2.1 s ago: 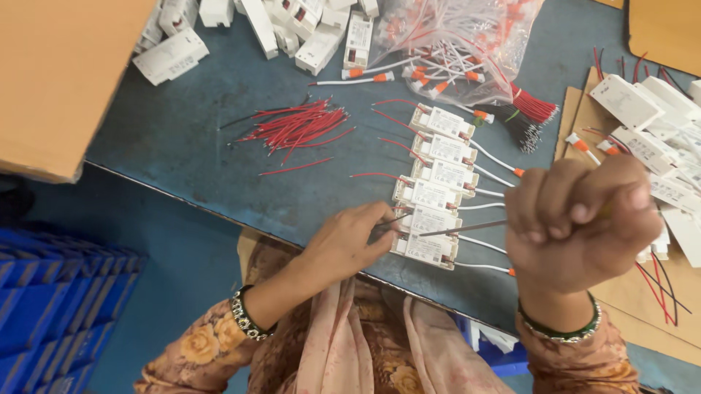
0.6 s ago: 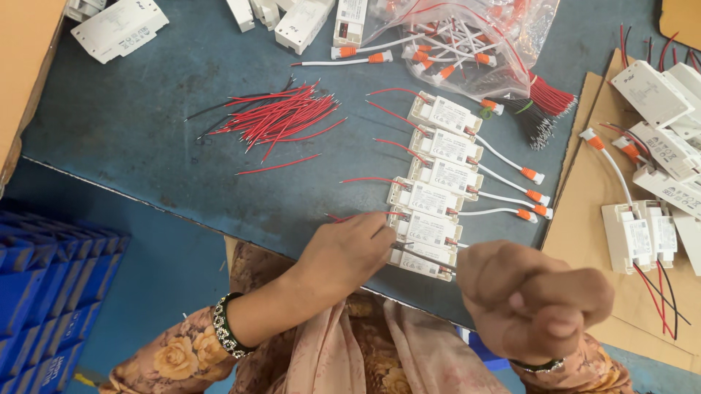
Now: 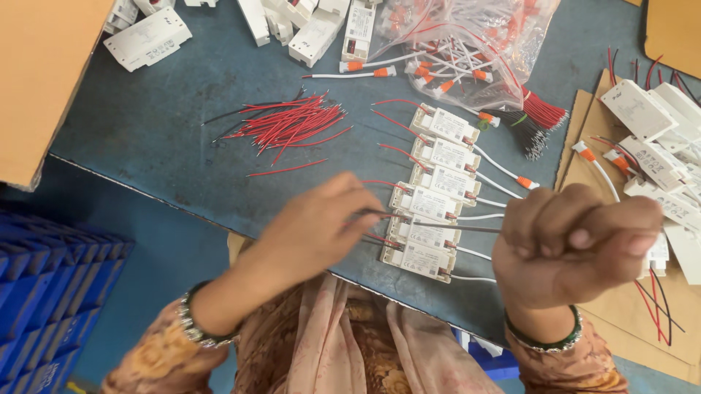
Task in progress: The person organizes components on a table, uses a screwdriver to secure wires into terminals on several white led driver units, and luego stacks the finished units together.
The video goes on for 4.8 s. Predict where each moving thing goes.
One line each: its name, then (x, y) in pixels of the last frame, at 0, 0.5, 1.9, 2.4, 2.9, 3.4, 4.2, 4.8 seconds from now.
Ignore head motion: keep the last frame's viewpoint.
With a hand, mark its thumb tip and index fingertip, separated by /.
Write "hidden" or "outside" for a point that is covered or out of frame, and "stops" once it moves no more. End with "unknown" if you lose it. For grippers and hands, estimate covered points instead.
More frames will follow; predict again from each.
yellow-handled screwdriver: (489, 230) (475, 228) (454, 232) (473, 240) (464, 231) (452, 233) (475, 185) (458, 183)
short black wires: (369, 213) (389, 216) (395, 221) (392, 220) (393, 214) (390, 205) (385, 190) (388, 190)
left hand: (369, 223)/(371, 213) (391, 221)/(393, 210) (394, 217)/(399, 213) (397, 222)/(393, 213) (394, 215)/(392, 208) (395, 216)/(393, 208) (386, 192)/(386, 187) (383, 187)/(378, 186)
right hand: (655, 244)/(588, 233) (612, 240)/(566, 230) (571, 260)/(535, 247) (628, 286)/(578, 263) (605, 263)/(560, 248) (575, 273)/(539, 255) (631, 174)/(570, 173) (579, 171)/(539, 176)

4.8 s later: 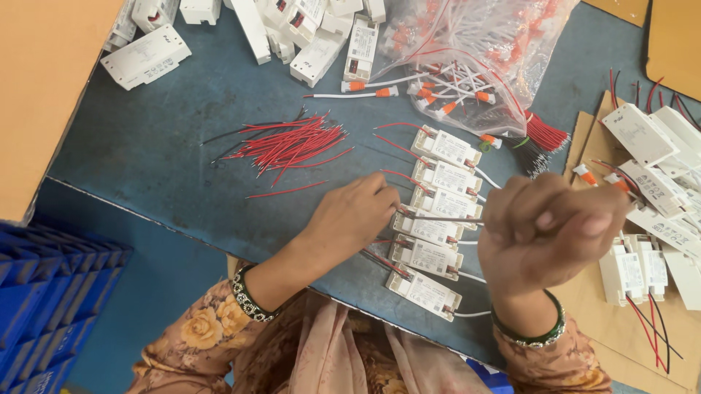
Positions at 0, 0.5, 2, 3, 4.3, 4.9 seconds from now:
yellow-handled screwdriver: (475, 220) (450, 229) (557, 215) (567, 223) (556, 215) (527, 200)
small bunch of black wires: (232, 132) (232, 132) (261, 114) (292, 89) (243, 96) (435, 185)
left hand: (391, 207)/(386, 205) (394, 209)/(386, 210) (256, 115)/(252, 107) (285, 92)/(272, 87) (237, 37)/(234, 35) (432, 195)/(431, 178)
right hand: (608, 223)/(560, 217) (549, 252)/(521, 239) outside/(649, 229) outside/(664, 240) outside/(646, 224) (685, 186)/(612, 192)

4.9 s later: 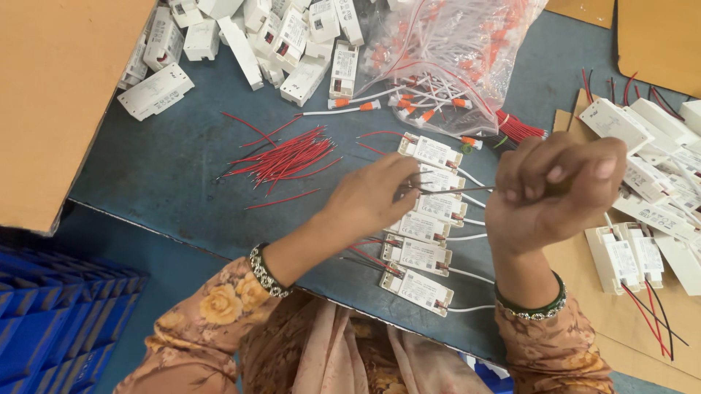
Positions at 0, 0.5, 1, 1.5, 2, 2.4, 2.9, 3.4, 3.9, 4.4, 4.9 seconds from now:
yellow-handled screwdriver: (486, 188) (480, 187) (472, 177) (464, 173) (478, 186) (470, 181) (453, 178) (492, 179) (490, 152) (483, 166) (476, 173)
small bunch of black wires: (410, 184) (403, 184) (405, 179) (411, 178) (410, 180) (410, 180) (413, 182) (405, 170) (405, 148) (408, 156) (407, 164)
left hand: (412, 194)/(411, 180) (400, 195)/(400, 181) (403, 192)/(403, 176) (408, 188)/(407, 174) (408, 193)/(406, 175) (408, 191)/(405, 175) (410, 188)/(408, 178) (403, 175)/(400, 171) (406, 158)/(402, 141) (410, 168)/(407, 156) (409, 170)/(410, 158)
right hand: (614, 160)/(562, 175) (588, 159)/(545, 178) (581, 161)/(543, 177) (565, 184)/(534, 192) (607, 196)/(558, 194) (576, 185)/(544, 192) (540, 184)/(521, 197) (617, 165)/(568, 180) (608, 107)/(561, 137) (589, 152)/(553, 163) (573, 162)/(540, 166)

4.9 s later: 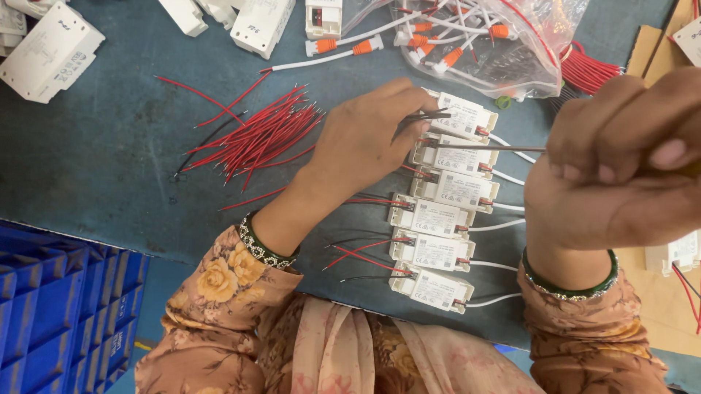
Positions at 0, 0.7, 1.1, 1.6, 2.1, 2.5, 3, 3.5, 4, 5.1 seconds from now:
yellow-handled screwdriver: (535, 149) (521, 148) (516, 150) (515, 141) (523, 129) (576, 91) (545, 83) (527, 92) (524, 84) hidden
small bunch of black wires: (423, 117) (418, 119) (418, 117) (421, 114) (425, 101) (410, 60) (416, 62) (406, 60) (411, 57) hidden
left hand: (426, 127)/(428, 107) (418, 130)/(415, 118) (412, 129)/(400, 121) (415, 126)/(398, 123) (421, 117)/(405, 111) (415, 73)/(414, 56) (410, 74)/(413, 59) (411, 66)/(407, 42) (415, 66)/(405, 41) (239, 92)/(234, 77)
right hand: outside/(651, 151) outside/(635, 152) outside/(636, 155) outside/(636, 166) outside/(635, 157) outside outside/(680, 92) outside/(643, 111) outside/(638, 105) (616, 298)/(593, 283)

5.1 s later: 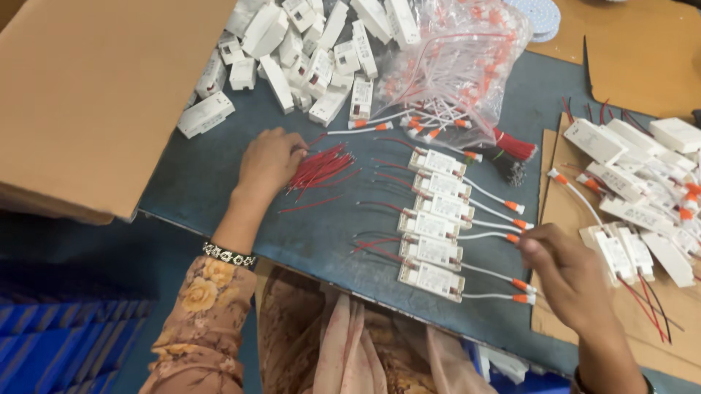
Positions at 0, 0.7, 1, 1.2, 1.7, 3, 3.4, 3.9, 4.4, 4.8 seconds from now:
yellow-handled screwdriver: hidden hidden (336, 202) (319, 214) stops
batch of wired white LED drivers: (437, 222) (437, 222) (437, 222) (437, 222) (437, 222) (654, 112) (668, 158) (604, 160) stops
left hand: (305, 152)/(303, 147) (310, 212)/(300, 197) (300, 204)/(294, 199) (295, 203)/(288, 199) (299, 208)/(291, 203) (302, 198)/(294, 197) (305, 205)/(297, 203) (301, 205)/(292, 206) (288, 194)/(279, 190) (281, 202)/(272, 197)
right hand: (534, 241)/(525, 246) (340, 210)/(321, 198) (312, 278)/(290, 271) (338, 309)/(312, 275) (482, 303)/(478, 204) outside outside outside (481, 272)/(496, 243) (460, 287)/(476, 266)

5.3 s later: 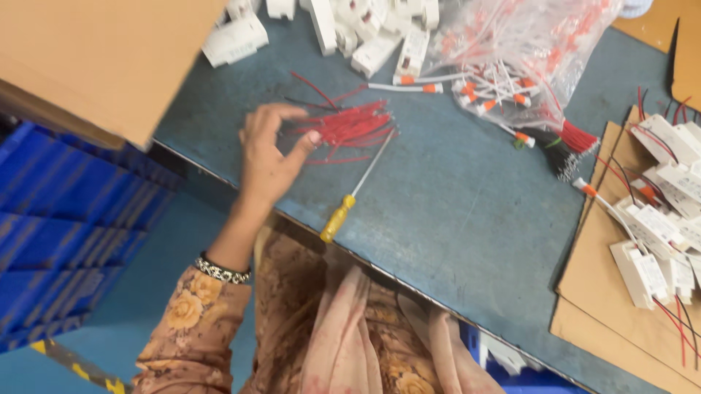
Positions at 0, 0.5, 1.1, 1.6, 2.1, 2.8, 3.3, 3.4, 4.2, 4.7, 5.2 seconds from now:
unwired white LED driver: (234, 41) (234, 41) (234, 41) (234, 41) (285, 80) (453, 217) (442, 213) (444, 217) (447, 240) stops
unwired white LED driver: hidden hidden hidden (272, 52) (290, 43) (471, 200) (461, 191) (461, 191) (453, 187) (457, 218) (458, 217)
unwired white LED driver: hidden hidden hidden (242, 37) (280, 26) (434, 174) (406, 200) (405, 202) (396, 207) (399, 208) (460, 167)
left hand: (316, 137)/(302, 116) (298, 47)/outside (330, 88)/(318, 49) (269, 81)/(262, 38) (299, 65)/(289, 18) (452, 205)/(455, 174) (424, 215)/(429, 185) (424, 219)/(426, 189) (414, 216)/(409, 181) (410, 225)/(402, 172) (470, 185)/(463, 154)
right hand: (493, 313)/(509, 302) (496, 297)/(509, 293) (483, 311)/(492, 313) (482, 320)/(490, 321) (484, 310)/(492, 310) (501, 258)/(508, 245) (455, 238)/(458, 215) (458, 239)/(459, 217) (466, 200)/(459, 177) (476, 232)/(475, 205) (477, 229)/(486, 194)

